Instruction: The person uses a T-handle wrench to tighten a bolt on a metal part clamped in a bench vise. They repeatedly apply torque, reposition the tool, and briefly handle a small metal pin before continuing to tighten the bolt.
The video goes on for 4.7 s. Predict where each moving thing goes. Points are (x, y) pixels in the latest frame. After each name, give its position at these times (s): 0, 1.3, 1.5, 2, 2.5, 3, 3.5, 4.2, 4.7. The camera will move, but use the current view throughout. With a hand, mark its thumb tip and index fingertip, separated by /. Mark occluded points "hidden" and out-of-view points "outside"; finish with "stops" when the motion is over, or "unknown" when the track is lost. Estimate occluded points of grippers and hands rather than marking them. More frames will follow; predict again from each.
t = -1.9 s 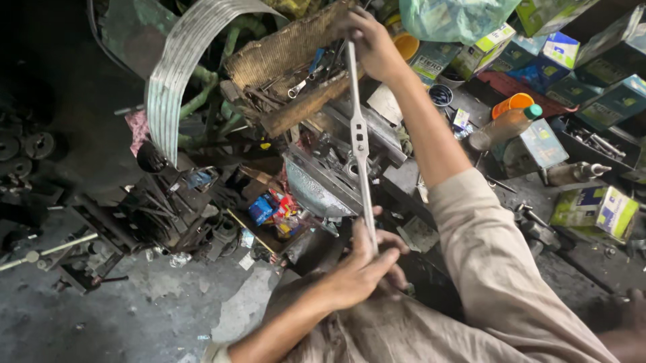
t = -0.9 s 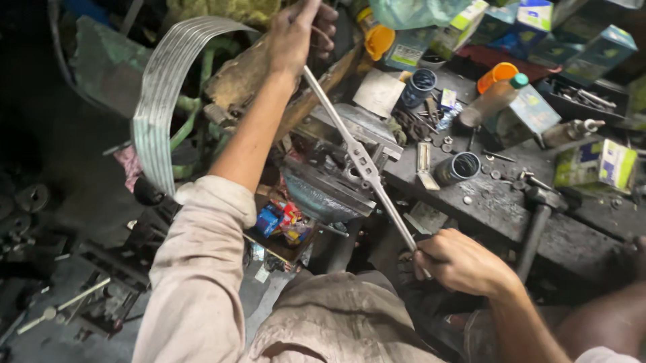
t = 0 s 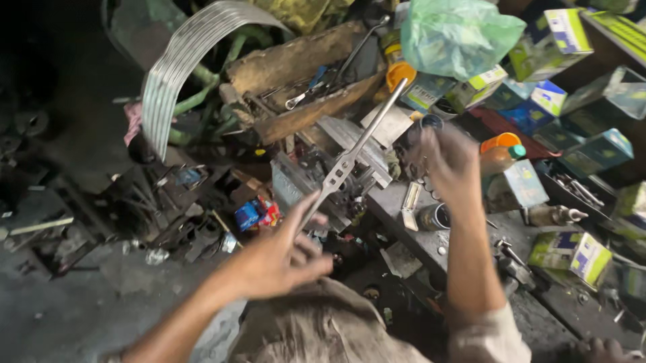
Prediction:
long steel T-handle tap wrench: (339, 173) (341, 159) (340, 160) (341, 177) (331, 167) (341, 165) (349, 166) (346, 155) (351, 162)
left hand: (327, 256)/(314, 191) (326, 25)/(320, 45) (303, 51)/(296, 76) (306, 277)/(304, 251) (208, 87)/(234, 92) (338, 19)/(346, 42) (397, 64)/(395, 59) (321, 221)/(304, 221) (291, 198)/(280, 187)
right hand: (419, 133)/(408, 139) (399, 256)/(399, 274) (418, 245)/(419, 247) (393, 94)/(379, 78) (445, 204)/(440, 203) (363, 285)/(360, 290) (316, 275)/(311, 271) (365, 126)/(367, 99) (381, 154)/(398, 141)

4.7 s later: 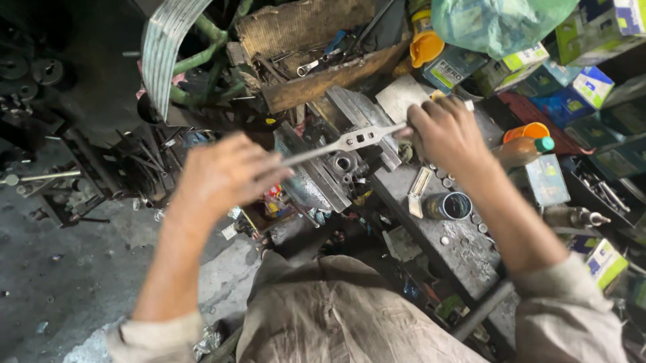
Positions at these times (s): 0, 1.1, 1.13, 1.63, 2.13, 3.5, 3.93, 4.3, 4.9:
long steel T-handle tap wrench: (359, 138) (354, 128) (355, 127) (348, 132) (347, 136) (351, 159) (363, 136) (348, 151) (354, 134)
left hand: (291, 171)/(280, 159) (418, 261)/(367, 198) (417, 262)/(368, 202) (349, 51)/(350, 28) (311, 35)/(281, 46) (309, 257)/(310, 247) (318, 257)/(323, 250) (285, 246)/(291, 241) (264, 248)/(272, 242)
right hand: (393, 133)/(414, 120) (309, 28)/outside (305, 30)/outside (342, 227)/(365, 188) (429, 200)/(427, 197) (434, 6)/(417, 21) (240, 267)/(244, 256) (441, 129)/(435, 149) (364, 250)/(379, 249)

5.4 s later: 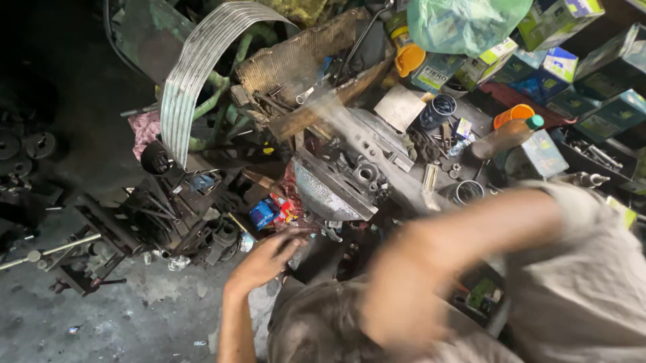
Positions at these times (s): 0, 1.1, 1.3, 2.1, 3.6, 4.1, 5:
long steel T-handle tap wrench: (370, 147) (379, 159) (369, 154) (366, 147) (366, 154) (370, 143) (361, 151)
left hand: (298, 240)/(303, 234) (351, 160)/(352, 155) (350, 158)/(352, 153) (349, 157)/(360, 149) (346, 153)/(361, 146) (353, 149)/(366, 138) (355, 149)/(354, 126)
right hand: (392, 292)/(399, 276) (486, 289)/(464, 280) (459, 191)/(459, 198) (399, 138)/(422, 152) (335, 107)/(366, 121) (371, 129)/(399, 124) (334, 199)/(332, 175)

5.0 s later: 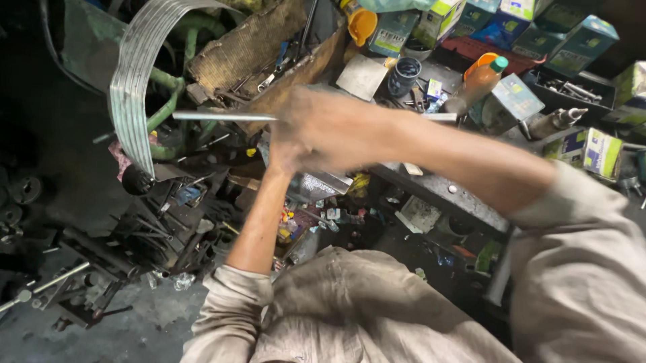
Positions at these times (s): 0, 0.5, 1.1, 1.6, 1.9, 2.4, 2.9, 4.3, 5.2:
long steel T-handle tap wrench: (315, 117) (312, 111) (328, 122) (383, 138) (419, 188) (447, 242) (462, 253) (468, 227) (498, 179)
small metal pin (thread tap): hidden hidden hidden hidden (398, 225) (397, 216) (396, 210) (389, 163) hidden
left hand: (321, 124)/(316, 102) (331, 125)/(332, 116) (324, 123)/(330, 115) (366, 155)/(368, 145) (392, 208)/(391, 206) (404, 241)/(421, 231) (389, 216)/(394, 215) (392, 172)/(389, 173) (394, 161)/(393, 157)
right hand: (296, 171)/(292, 149) (332, 139)/(311, 97) (328, 117)/(316, 102) (376, 170)/(376, 132) (401, 224)/(383, 213) (411, 248)/(395, 244) (417, 260)/(404, 255) (451, 236)/(464, 229) (473, 202)/(483, 194)

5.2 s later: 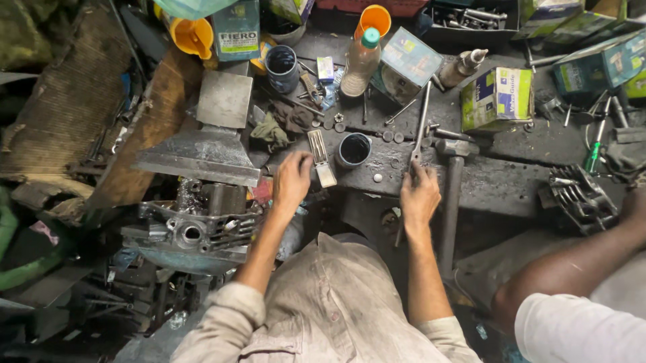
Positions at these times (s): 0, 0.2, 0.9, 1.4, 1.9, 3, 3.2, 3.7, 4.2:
metal engine cylinder head: (194, 228) (194, 228) (194, 228) (194, 228) (194, 228) (194, 228) (194, 228) (194, 228) (195, 206)
left hand: (312, 161)/(310, 156) (321, 189)/(321, 172) (319, 158)/(315, 135) (317, 168)/(316, 140) (323, 183)/(323, 158) (291, 249)/(286, 239) (302, 248)/(289, 236) (300, 244)/(288, 234) (292, 237)/(288, 237)
right hand: (406, 174)/(413, 161) (406, 170)/(411, 161) (405, 169)/(413, 163) (404, 169)/(411, 163) (403, 173)/(413, 159) (212, 240)/(188, 186) (204, 249)/(173, 233) (208, 243)/(177, 189) (211, 222)/(199, 186)

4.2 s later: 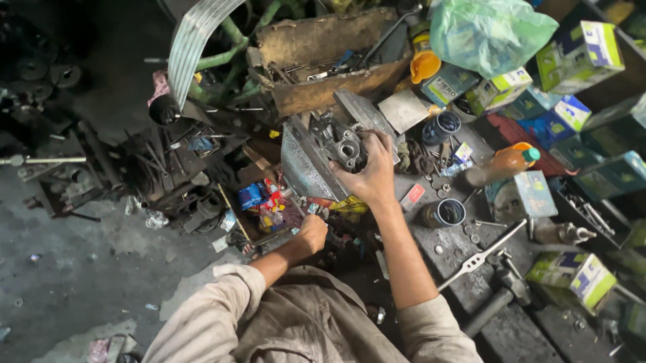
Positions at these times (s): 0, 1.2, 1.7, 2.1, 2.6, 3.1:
metal engine cylinder head: (342, 147) (353, 163) (379, 198) (413, 203) (323, 222) (209, 275)
left hand: (324, 240)/(320, 238) (323, 248)/(331, 244) (305, 248)/(313, 243) (318, 245)/(324, 238) (255, 266)/(272, 233) (204, 334)/(216, 300)
right hand: (334, 166)/(355, 139) (346, 183)/(369, 162) (375, 225)/(399, 203) (458, 221)/(457, 186) (370, 216)/(345, 191) (226, 288)/(238, 236)

